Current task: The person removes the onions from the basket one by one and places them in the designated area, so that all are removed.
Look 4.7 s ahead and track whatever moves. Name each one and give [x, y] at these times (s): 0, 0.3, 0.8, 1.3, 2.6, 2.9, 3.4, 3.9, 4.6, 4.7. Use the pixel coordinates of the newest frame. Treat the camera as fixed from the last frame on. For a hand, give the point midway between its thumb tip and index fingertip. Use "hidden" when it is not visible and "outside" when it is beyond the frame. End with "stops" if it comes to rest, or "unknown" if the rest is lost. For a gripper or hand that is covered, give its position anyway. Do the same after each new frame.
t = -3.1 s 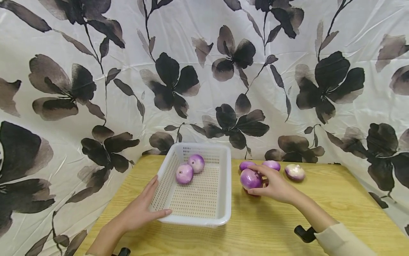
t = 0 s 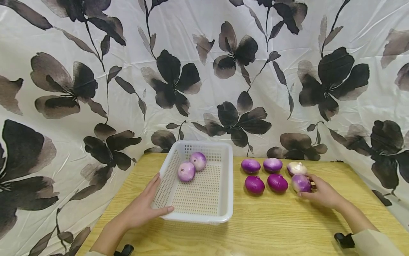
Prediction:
right hand: [294, 183] [297, 184] [301, 184] [284, 180] [212, 164] [203, 158] [187, 152] [183, 158] [181, 171] [180, 172]

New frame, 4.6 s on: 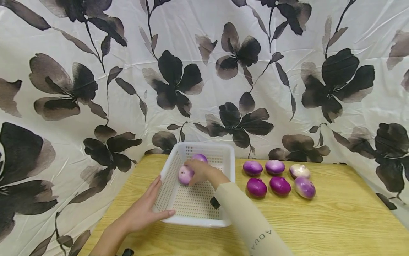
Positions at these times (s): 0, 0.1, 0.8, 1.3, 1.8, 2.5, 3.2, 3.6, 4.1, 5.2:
purple and white onion: [187, 175] [186, 176] [185, 172] [189, 166] [200, 165] [224, 169] [243, 177] [252, 188] [258, 206] [264, 214]
right hand: [182, 173] [181, 174] [180, 171] [182, 166] [193, 165] [218, 171] [236, 178] [244, 189] [250, 205] [254, 210]

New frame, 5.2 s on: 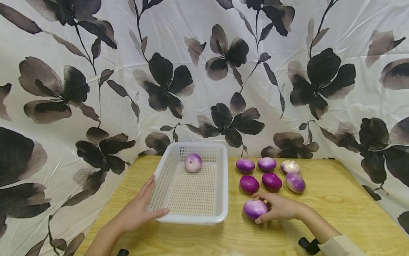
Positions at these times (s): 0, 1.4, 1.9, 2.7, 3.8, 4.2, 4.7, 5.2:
right hand: [247, 206] [263, 197] [243, 184] [208, 165] [183, 151] [183, 161] [185, 164] [184, 165]

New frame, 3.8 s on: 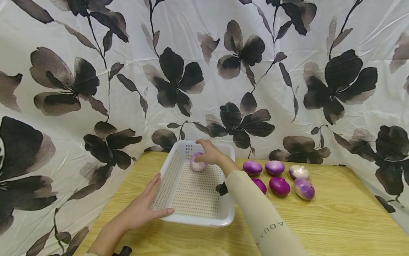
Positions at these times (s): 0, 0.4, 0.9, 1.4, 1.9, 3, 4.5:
pale white and purple onion: [198, 162] [197, 162] [197, 164] [197, 165] [200, 150] [229, 161] [268, 186]
right hand: [190, 150] [190, 160] [191, 162] [190, 164] [193, 150] [223, 157] [259, 183]

